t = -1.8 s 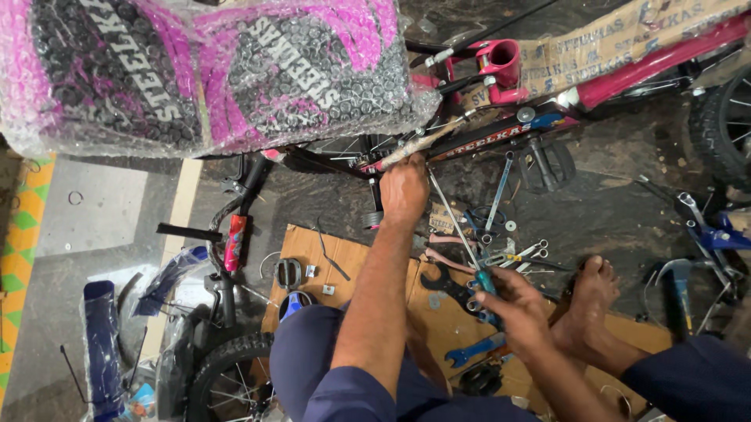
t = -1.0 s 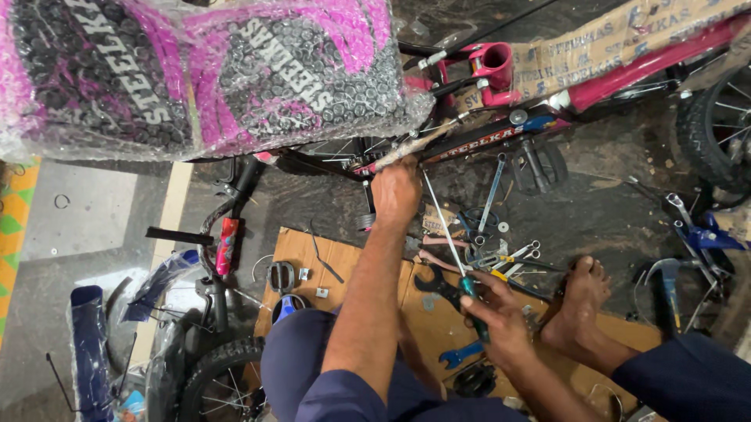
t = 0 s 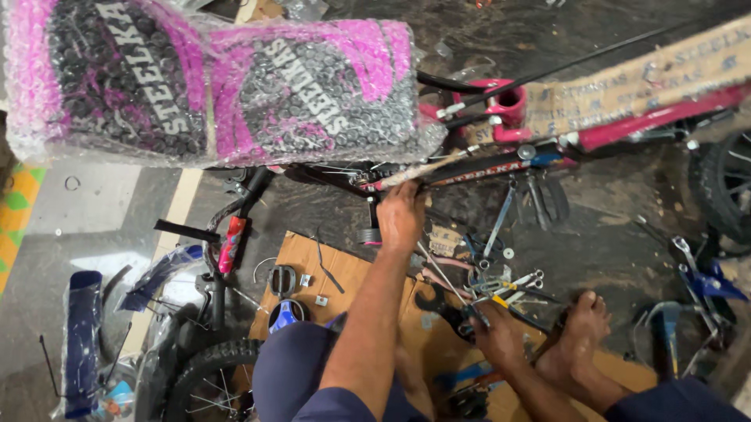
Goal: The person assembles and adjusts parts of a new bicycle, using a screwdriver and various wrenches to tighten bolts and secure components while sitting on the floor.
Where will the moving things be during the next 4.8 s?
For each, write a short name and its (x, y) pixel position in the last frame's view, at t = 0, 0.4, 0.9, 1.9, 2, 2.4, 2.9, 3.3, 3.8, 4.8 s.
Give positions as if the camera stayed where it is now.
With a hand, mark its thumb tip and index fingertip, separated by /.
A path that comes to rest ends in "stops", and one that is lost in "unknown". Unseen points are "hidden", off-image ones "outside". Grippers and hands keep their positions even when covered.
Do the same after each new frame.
pink children's bicycle with wrapped seat: (507, 138) (524, 138) (527, 145) (540, 152) (542, 156) (550, 173) (559, 169) (563, 166) (552, 163) (534, 142)
left hand: (424, 191)/(417, 182) (418, 197)/(425, 186) (428, 207)/(431, 194) (430, 215)/(432, 200) (429, 219)/(430, 203) (437, 226)/(436, 204) (443, 223)/(442, 203) (446, 222)/(443, 201) (446, 224)/(443, 205) (420, 201)/(431, 186)
right hand: (470, 313)/(478, 293) (445, 193)/(441, 167) (438, 195)/(451, 174) (452, 195)/(451, 185) (455, 195)/(452, 186) (456, 213)/(461, 198) (455, 212)/(462, 196) (455, 209)/(464, 191) (456, 203)/(460, 188) (440, 185)/(459, 166)

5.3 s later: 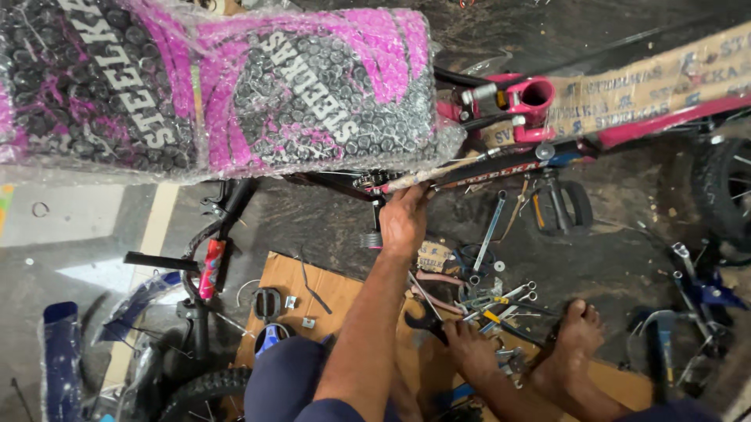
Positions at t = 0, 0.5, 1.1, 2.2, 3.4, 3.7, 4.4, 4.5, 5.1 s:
pink children's bicycle with wrapped seat: (526, 136) (519, 127) (518, 123) (514, 124) (521, 121) (523, 124) (522, 123) (523, 121) (516, 118)
long screwdriver with green handle: (440, 319) (461, 289) (463, 284) (469, 279) (491, 283) (477, 284) (453, 323) (453, 323) (457, 292)
left hand: (426, 196)/(427, 182) (420, 190)/(424, 173) (422, 186)/(424, 171) (422, 187)/(421, 172) (423, 183)/(427, 168) (425, 189)/(428, 173) (429, 184)/(430, 173) (428, 183)/(430, 170) (429, 187)/(428, 165)
right hand: (444, 351)/(449, 328) (465, 324)/(475, 304) (467, 321)/(481, 299) (470, 320)/(470, 304) (502, 323)/(512, 300) (488, 324)/(503, 303) (460, 355)/(470, 335) (458, 356)/(468, 335) (461, 331)/(474, 307)

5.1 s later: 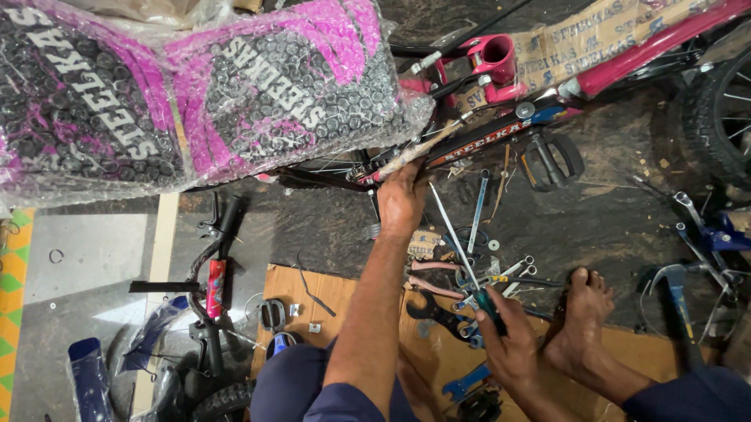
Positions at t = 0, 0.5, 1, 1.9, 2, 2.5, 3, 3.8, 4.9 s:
pink children's bicycle with wrapped seat: (500, 95) (506, 96) (506, 100) (516, 92) (515, 90) (515, 97) (519, 96) (512, 93) (513, 94)
right hand: (481, 313)/(490, 287) (482, 308)/(491, 281) (476, 309)/(475, 284) (496, 302)/(490, 287) (492, 305)/(491, 287) (489, 305)/(495, 284) (500, 300)/(485, 290) (486, 306)/(484, 288) (481, 301)/(488, 283)

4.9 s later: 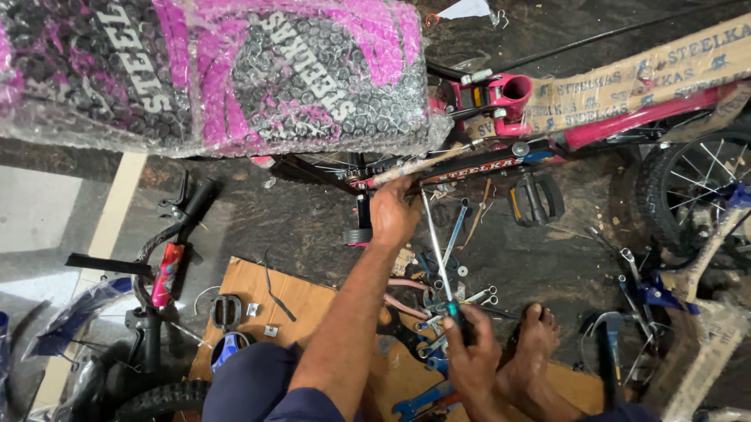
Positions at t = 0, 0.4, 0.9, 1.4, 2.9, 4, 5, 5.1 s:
pink children's bicycle with wrapped seat: (508, 131) (504, 130) (505, 131) (506, 131) (504, 122) (557, 134) (539, 142) (509, 145)
long screwdriver with green handle: (447, 287) (448, 286) (446, 287) (447, 287) (446, 284) (444, 314) stops
left hand: (418, 198)/(412, 178) (417, 200)/(411, 178) (419, 198)/(412, 176) (418, 198)/(413, 175) (416, 191)/(416, 170) (404, 104)/(446, 51) (426, 151)/(457, 101) (379, 140)/(409, 92)
right hand: (447, 322)/(455, 306) (457, 319)/(462, 307) (454, 319)/(450, 313) (451, 319)/(459, 304) (453, 320)/(459, 304) (641, 180)/(645, 175) (546, 230)/(555, 232) (520, 231)/(525, 232)

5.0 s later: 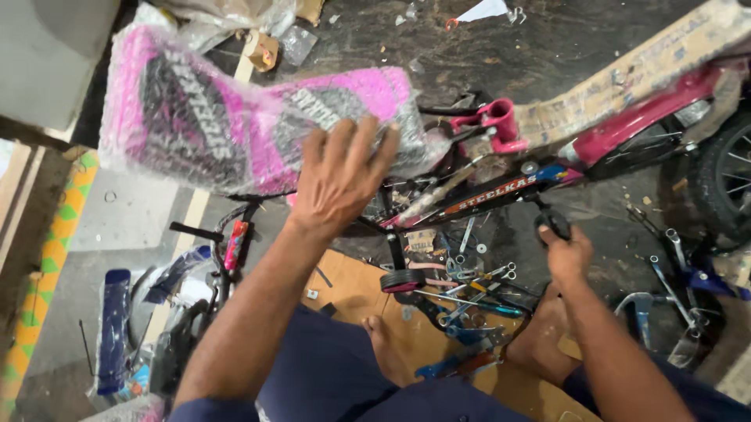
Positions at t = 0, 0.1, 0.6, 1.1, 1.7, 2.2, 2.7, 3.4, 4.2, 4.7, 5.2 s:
pink children's bicycle with wrapped seat: (505, 148) (481, 151) (453, 149) (456, 140) (454, 133) (456, 132) (457, 129) (459, 133) (459, 132) (460, 146) (448, 141)
left hand: (379, 159)/(393, 124) (350, 152)/(366, 119) (318, 134)/(335, 101) (312, 119)/(339, 82) (320, 105)/(341, 69) (314, 104)/(339, 66) (321, 102)/(342, 70) (315, 106)/(343, 64) (323, 99)/(337, 68) (327, 116)/(342, 84) (310, 120)/(328, 85)
right hand: (541, 227)/(551, 228) (517, 228)/(525, 229) (491, 216)/(489, 212) (506, 210)/(507, 203) (528, 216)/(540, 214) (477, 202)/(498, 206) (526, 209)/(539, 205) (448, 185)/(458, 158) (455, 224)/(471, 222) (462, 225)/(466, 224) (496, 218)/(505, 220)

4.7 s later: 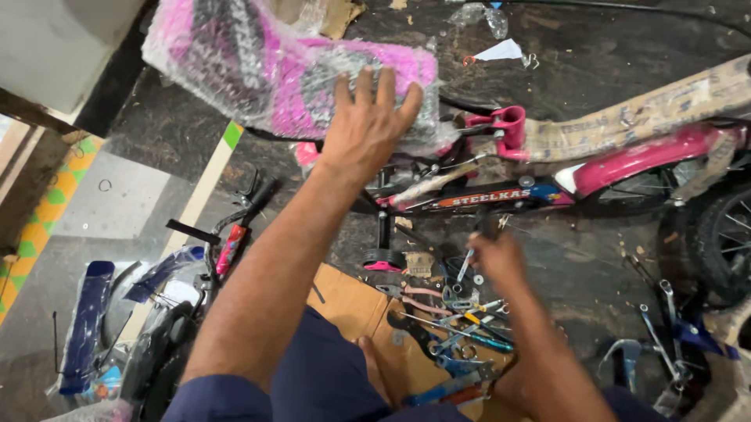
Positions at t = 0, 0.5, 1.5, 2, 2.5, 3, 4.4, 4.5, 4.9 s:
pink children's bicycle with wrapped seat: (508, 154) (497, 148) (501, 153) (514, 152) (514, 148) (521, 133) (519, 143) (513, 132) (527, 140)
small silver wrench: hidden hidden hidden hidden hidden hidden (578, 270) (570, 260) (545, 227)
left hand: (389, 108)/(409, 77) (375, 109)/(399, 76) (377, 120)/(409, 82) (375, 121)/(407, 85) (388, 118)/(410, 84) (397, 122)/(418, 84) (504, 133)/(506, 90) (502, 125)/(501, 83) (491, 141)/(508, 93)
right hand: (492, 236)/(496, 236) (528, 233)/(535, 236) (513, 245)/(524, 243) (461, 237)/(463, 209) (434, 238)/(440, 222) (550, 301)/(545, 273) (581, 282)/(574, 245) (572, 273)/(566, 237) (546, 223)/(545, 209)

